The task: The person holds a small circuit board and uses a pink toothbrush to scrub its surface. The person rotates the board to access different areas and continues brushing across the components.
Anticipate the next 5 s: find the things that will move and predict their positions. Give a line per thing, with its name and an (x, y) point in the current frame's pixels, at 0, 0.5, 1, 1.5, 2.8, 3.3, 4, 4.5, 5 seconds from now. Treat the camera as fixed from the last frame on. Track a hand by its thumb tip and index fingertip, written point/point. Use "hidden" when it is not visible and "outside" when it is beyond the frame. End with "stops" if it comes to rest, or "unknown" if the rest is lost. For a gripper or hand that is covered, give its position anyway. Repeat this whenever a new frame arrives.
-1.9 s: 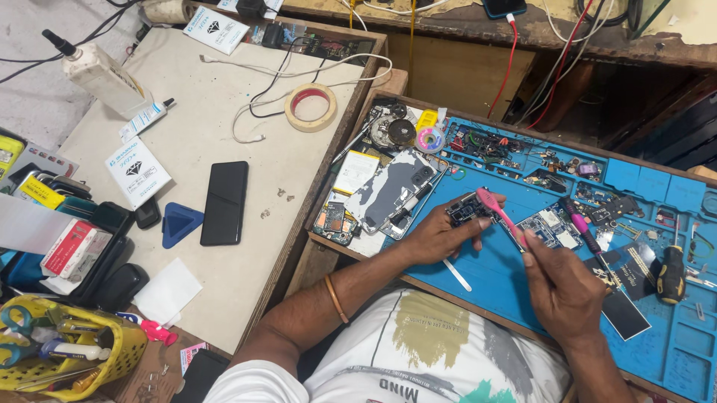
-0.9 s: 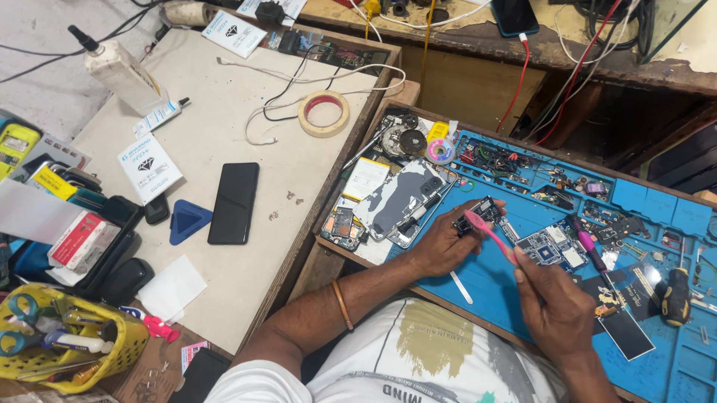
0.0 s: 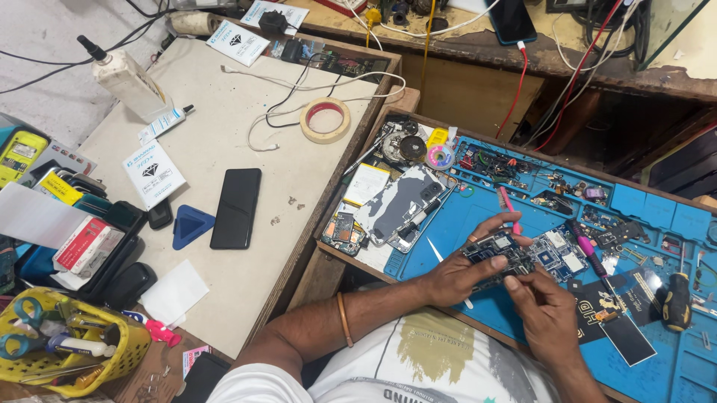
small blue circuit board: (502, 254) (520, 253) (527, 259) (528, 267) (515, 239) (512, 231) (504, 217) (510, 226) (504, 230)
pink toothbrush: (514, 218) (553, 218) (559, 218) (558, 220) (538, 216) (538, 223) (538, 224) (543, 226) (533, 226)
left hand: (501, 260)/(515, 216) (486, 232)/(505, 231) (495, 248)/(496, 253) (499, 255)/(497, 259) (482, 225)/(484, 229) (478, 218)/(480, 227) (471, 206)/(473, 218) (477, 222)/(474, 229) (488, 246)/(499, 213)
right hand: (512, 284)/(506, 284) (546, 271)/(539, 276) (555, 268)/(548, 273) (564, 266)/(547, 277) (536, 275)/(527, 268) (533, 275)/(527, 273) (536, 272)/(529, 271) (527, 274)/(533, 266) (527, 277)/(528, 270)

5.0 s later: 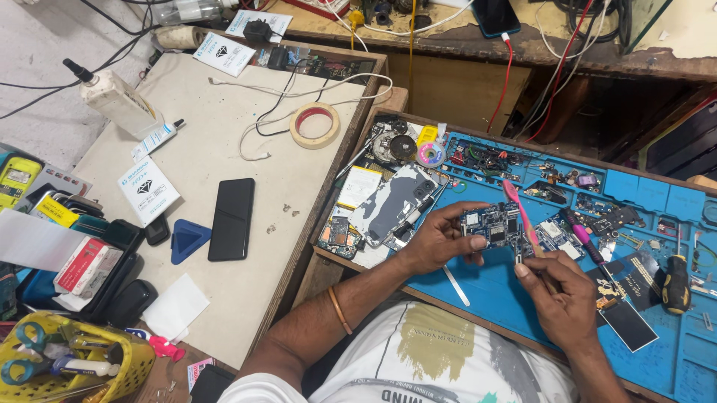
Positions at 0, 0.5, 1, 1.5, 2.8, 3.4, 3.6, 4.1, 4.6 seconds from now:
small blue circuit board: (496, 225) (503, 225) (501, 228) (505, 232) (497, 238) (502, 233) (505, 231) (511, 230) (511, 230)
pink toothbrush: (524, 219) (531, 217) (522, 223) (522, 217) (514, 220) (523, 215) (527, 214) (539, 215) (536, 213)
left hand: (480, 242)/(490, 209) (469, 222)/(484, 227) (469, 215)/(474, 227) (475, 222)/(472, 235) (472, 217)/(466, 224) (472, 216)/(475, 220) (472, 219)/(479, 215) (476, 224)/(482, 227) (473, 222)/(484, 226)

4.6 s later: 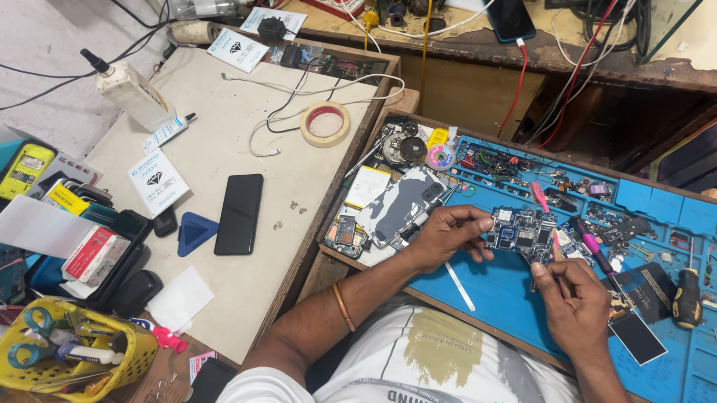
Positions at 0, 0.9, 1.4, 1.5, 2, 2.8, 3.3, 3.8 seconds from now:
left hand: (484, 223)/(495, 228) (486, 226)/(492, 232) (487, 227)/(492, 233) (488, 227)/(492, 233) (488, 227)/(492, 233) (488, 228)/(492, 232) (484, 223)/(491, 229) (486, 226)/(484, 237)

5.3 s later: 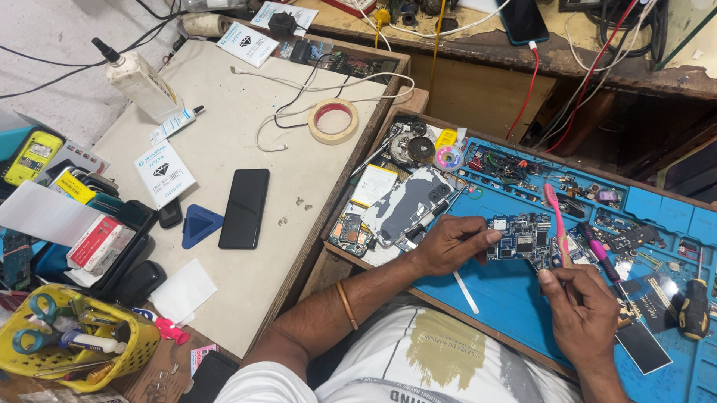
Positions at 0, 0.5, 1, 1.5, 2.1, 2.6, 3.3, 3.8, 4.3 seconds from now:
small blue circuit board: (523, 238) (523, 237) (523, 237) (523, 238) (522, 239) (532, 274) (529, 274) (514, 222) (517, 225)
pink toothbrush: (559, 224) (556, 224) (556, 224) (561, 224) (567, 224) (578, 220) (572, 218) (547, 225) (549, 225)
left hand: (494, 237)/(482, 252) (494, 235)/(480, 252) (494, 235)/(479, 252) (497, 238)/(483, 253) (493, 232)/(477, 251) (508, 269)/(487, 274) (507, 269)/(488, 276) (485, 219)/(475, 239) (488, 224)/(477, 241)
right hand: (543, 274)/(545, 276) (542, 276)/(544, 276) (541, 275)/(543, 277) (545, 273)/(547, 274) (549, 275)/(551, 270) (567, 268)/(560, 271) (559, 274)/(553, 267) (538, 278)/(533, 271) (542, 275)/(535, 269)

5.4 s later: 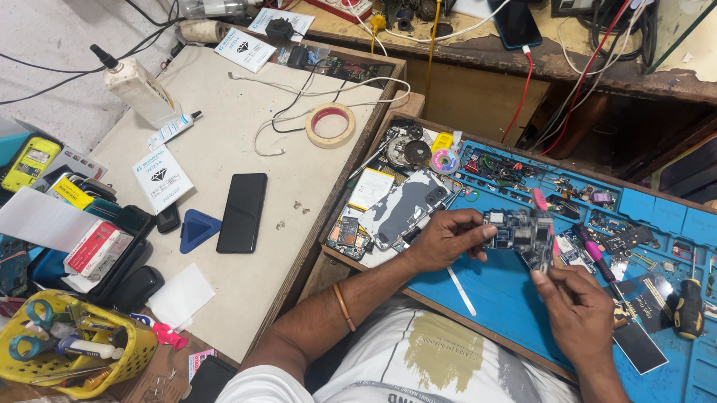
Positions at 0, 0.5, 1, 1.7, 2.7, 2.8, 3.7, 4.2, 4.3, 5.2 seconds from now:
small blue circuit board: (521, 232) (523, 242) (524, 239) (527, 232) (522, 236) (523, 240) (527, 270) (526, 270) (526, 265) (523, 232)
pink toothbrush: (548, 221) (538, 222) (547, 219) (549, 214) (531, 215) (545, 220) (552, 228) stops
left hand: (490, 232)/(487, 239) (489, 236)/(491, 241) (490, 237)/(491, 243) (481, 220)/(493, 218) (485, 224)/(493, 234) (487, 228)/(495, 237) (497, 250)/(506, 258) (496, 251)/(505, 257) (496, 249)/(505, 255) (483, 227)/(495, 230)
right hand: (537, 277)/(540, 275) (523, 287)/(537, 287) (535, 278)/(533, 277) (546, 274)/(536, 270) (535, 279)/(527, 275) (541, 278)/(535, 272) (560, 272)/(548, 292) (552, 276)/(544, 289) (551, 275)/(542, 289) (537, 278)/(546, 273)

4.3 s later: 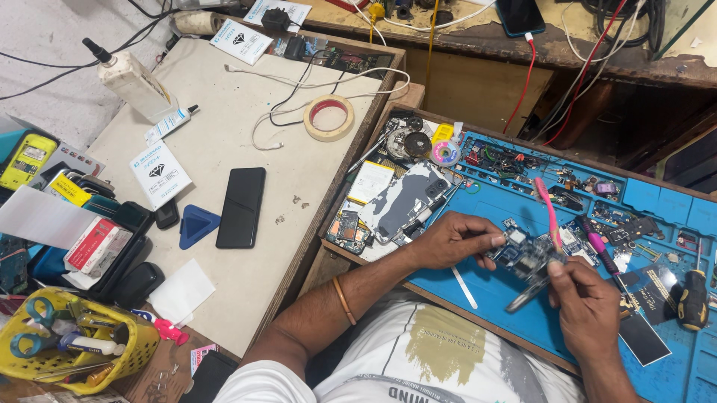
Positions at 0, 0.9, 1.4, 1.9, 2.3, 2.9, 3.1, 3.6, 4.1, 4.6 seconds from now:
small blue circuit board: (527, 256) (524, 223) (522, 228) (525, 233) (531, 269) (530, 271) (531, 253) (528, 232) (525, 232) (520, 238)
pink toothbrush: (552, 218) (556, 217) (552, 218) (555, 216) (568, 213) (571, 214) (552, 214) (560, 215) (563, 212) (555, 216)
left hand: (496, 241)/(505, 246) (484, 218)/(495, 222) (488, 228)/(495, 226) (488, 226)/(496, 232) (499, 256)/(506, 259) (498, 256)/(505, 260) (493, 241)/(504, 246) (488, 227)/(496, 231) (490, 236)/(491, 236) (493, 251)/(511, 205)
right hand: (552, 266)/(543, 280) (538, 269)/(547, 264) (539, 270)/(541, 264) (541, 270)/(546, 267) (561, 266)/(555, 267) (555, 276)/(555, 272) (545, 272)/(541, 276) (541, 270)/(547, 265) (546, 265)/(545, 256) (543, 266)/(539, 259)

